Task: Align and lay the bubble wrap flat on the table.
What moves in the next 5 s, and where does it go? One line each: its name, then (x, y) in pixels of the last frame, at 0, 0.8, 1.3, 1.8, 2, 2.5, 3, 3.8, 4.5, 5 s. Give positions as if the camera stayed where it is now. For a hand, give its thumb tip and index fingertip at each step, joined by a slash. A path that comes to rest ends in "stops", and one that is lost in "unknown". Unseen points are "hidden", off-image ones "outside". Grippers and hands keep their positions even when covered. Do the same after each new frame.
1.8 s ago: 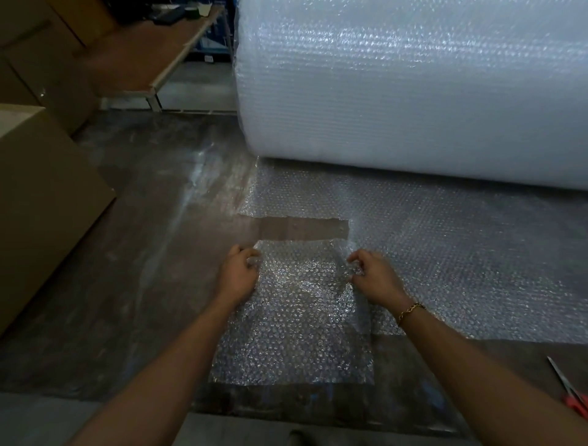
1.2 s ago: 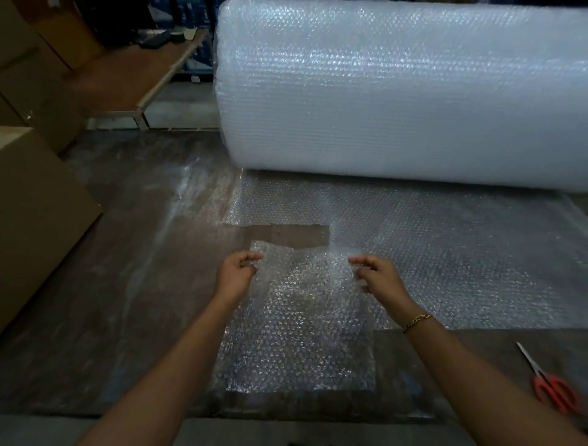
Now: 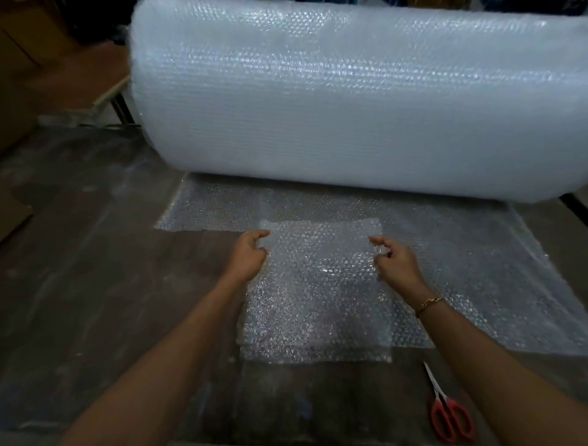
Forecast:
square piece of bubble wrap: (318, 290) (310, 279) (310, 279) (314, 285) (315, 286) stops
left hand: (261, 252)/(265, 234) (249, 249)/(263, 237) (258, 265)/(261, 250) (265, 295)/(263, 278) (259, 300)/(256, 284) (250, 311)/(244, 293) (245, 310)/(246, 302) (248, 317)/(251, 313) (264, 316)/(258, 308) (301, 273)/(291, 248)
right hand: (380, 260)/(371, 238) (362, 254)/(361, 242) (374, 272)/(376, 266) (376, 307)/(383, 306) (373, 318)/(380, 313) (366, 323)/(386, 330) (374, 325)/(382, 322) (378, 332)/(386, 332) (398, 338)/(395, 333) (349, 276)/(359, 253)

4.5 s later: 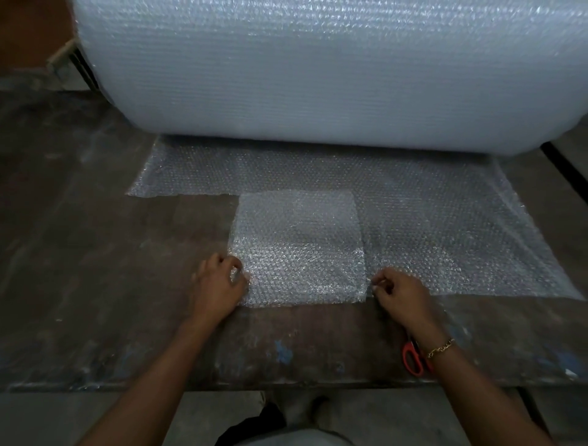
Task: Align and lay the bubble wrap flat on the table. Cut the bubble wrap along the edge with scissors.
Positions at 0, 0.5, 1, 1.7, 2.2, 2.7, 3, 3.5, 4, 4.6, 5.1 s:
square piece of bubble wrap: (298, 246) (297, 244) (290, 241) (282, 233) (302, 259) (302, 259) (302, 259) (299, 250) stops
red-handled scissors: (413, 352) (413, 352) (413, 352) (413, 352) (414, 345) (410, 342) (404, 338) (395, 315) (392, 305) (389, 301) (392, 305)
left hand: (245, 275)/(239, 268) (281, 233)/(270, 209) (275, 235)/(262, 206) (346, 260)/(344, 236) (407, 345)/(411, 333) (411, 339)/(418, 333) (420, 323)/(425, 323) (369, 319)/(364, 299) (357, 300)/(353, 289) (363, 318)/(359, 304) (363, 315)/(357, 300)
right hand: (376, 289)/(372, 285) (329, 233)/(340, 211) (314, 226)/(330, 206) (378, 260)/(384, 248) (428, 356)/(435, 341) (414, 351)/(429, 351) (402, 346)/(410, 325) (391, 323)/(397, 307) (389, 310)/(392, 296) (386, 304)/(390, 292) (390, 308)/(389, 301)

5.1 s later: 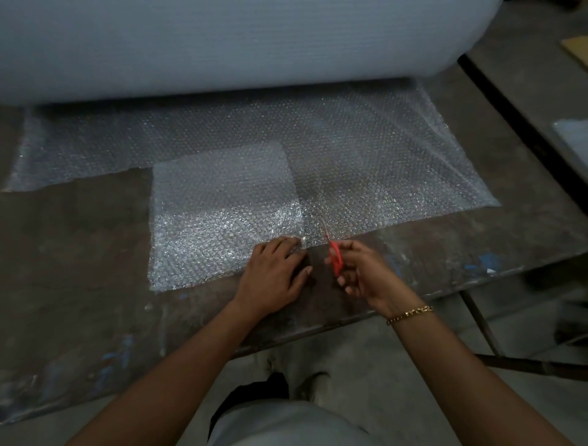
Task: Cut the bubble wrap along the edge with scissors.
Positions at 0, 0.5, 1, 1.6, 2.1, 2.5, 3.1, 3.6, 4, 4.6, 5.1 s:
red-handled scissors: (334, 250) (323, 263) (320, 257) (320, 263) (316, 254) (317, 252) (318, 251) (317, 252) (317, 252) (314, 252) (312, 249)
left hand: (306, 267)/(300, 253) (305, 268)/(301, 252) (304, 271)/(302, 253) (304, 265)/(299, 241) (303, 268)/(303, 245) (301, 262)/(305, 248) (300, 261)/(302, 242) (293, 249)/(300, 234) (295, 242)/(299, 225) (299, 239)/(298, 237) (300, 240)/(298, 237)
right hand: (330, 253)/(328, 248) (320, 253)/(319, 264) (316, 254)/(318, 258) (317, 258)/(316, 265) (311, 249)/(312, 256) (313, 247)/(313, 254) (314, 246)/(315, 254) (314, 247)/(315, 254) (314, 247)/(315, 255) (309, 245)/(311, 254) (304, 240)/(311, 252)

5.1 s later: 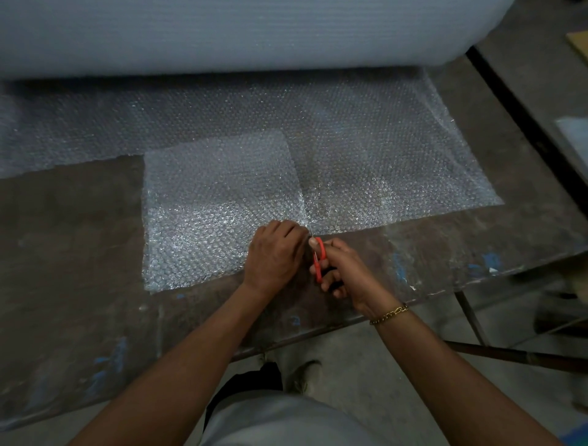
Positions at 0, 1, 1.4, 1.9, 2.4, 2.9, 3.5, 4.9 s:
right hand: (310, 239)/(316, 251) (307, 248)/(312, 254) (307, 254)/(311, 254) (309, 246)/(316, 256) (311, 250)/(315, 259) (307, 238)/(310, 247) (304, 234)/(306, 244) (301, 238)/(306, 242)

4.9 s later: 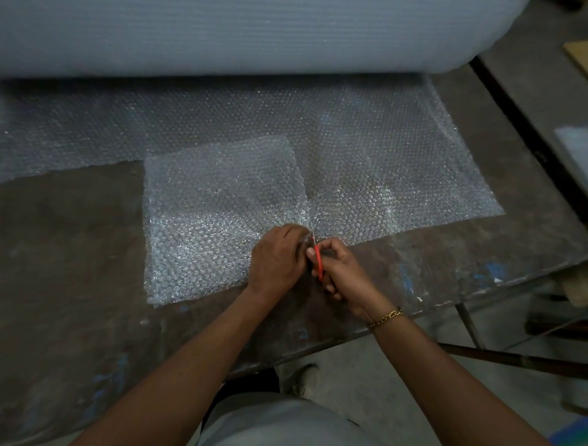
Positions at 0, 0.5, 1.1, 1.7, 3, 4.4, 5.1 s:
red-handled scissors: (317, 251) (317, 248) (317, 248) (316, 240) (317, 235) (314, 222) (318, 220)
left hand: (302, 244)/(304, 233) (307, 233)/(308, 230) (307, 235)/(306, 224) (304, 230)/(307, 227) (304, 223)/(302, 224) (299, 228)/(298, 227) (310, 218)/(299, 202)
right hand: (308, 249)/(313, 253) (308, 244)/(313, 250) (307, 244)/(313, 248) (307, 231)/(312, 239) (307, 228)/(312, 237) (303, 213)/(308, 224) (307, 217)/(311, 220)

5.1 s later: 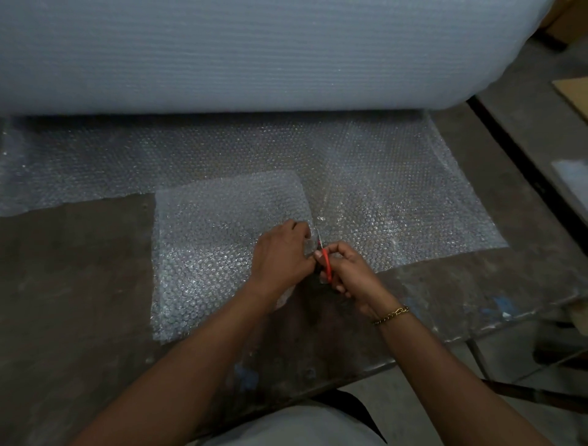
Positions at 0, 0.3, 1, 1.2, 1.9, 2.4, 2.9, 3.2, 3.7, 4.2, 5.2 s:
red-handled scissors: (325, 254) (327, 253) (328, 255) (323, 253) (322, 247) (320, 244) (320, 238) (320, 238) (322, 237) (325, 233) (321, 228)
left hand: (317, 252)/(306, 235) (315, 249)/(307, 229) (310, 236)/(305, 233) (308, 235)/(305, 233) (310, 239)/(311, 232) (308, 242)/(309, 235) (309, 241)/(308, 238) (310, 239)/(308, 236) (312, 234)/(305, 224) (314, 222)/(306, 211) (308, 225)/(309, 216)
right hand: (315, 251)/(319, 254) (316, 250)/(321, 253) (318, 248)/(324, 257) (314, 248)/(320, 257) (313, 240)/(317, 249) (310, 235)/(313, 246) (312, 232)/(314, 242) (312, 234)/(314, 242) (314, 236)/(316, 241) (317, 229)/(319, 236) (312, 221)/(314, 230)

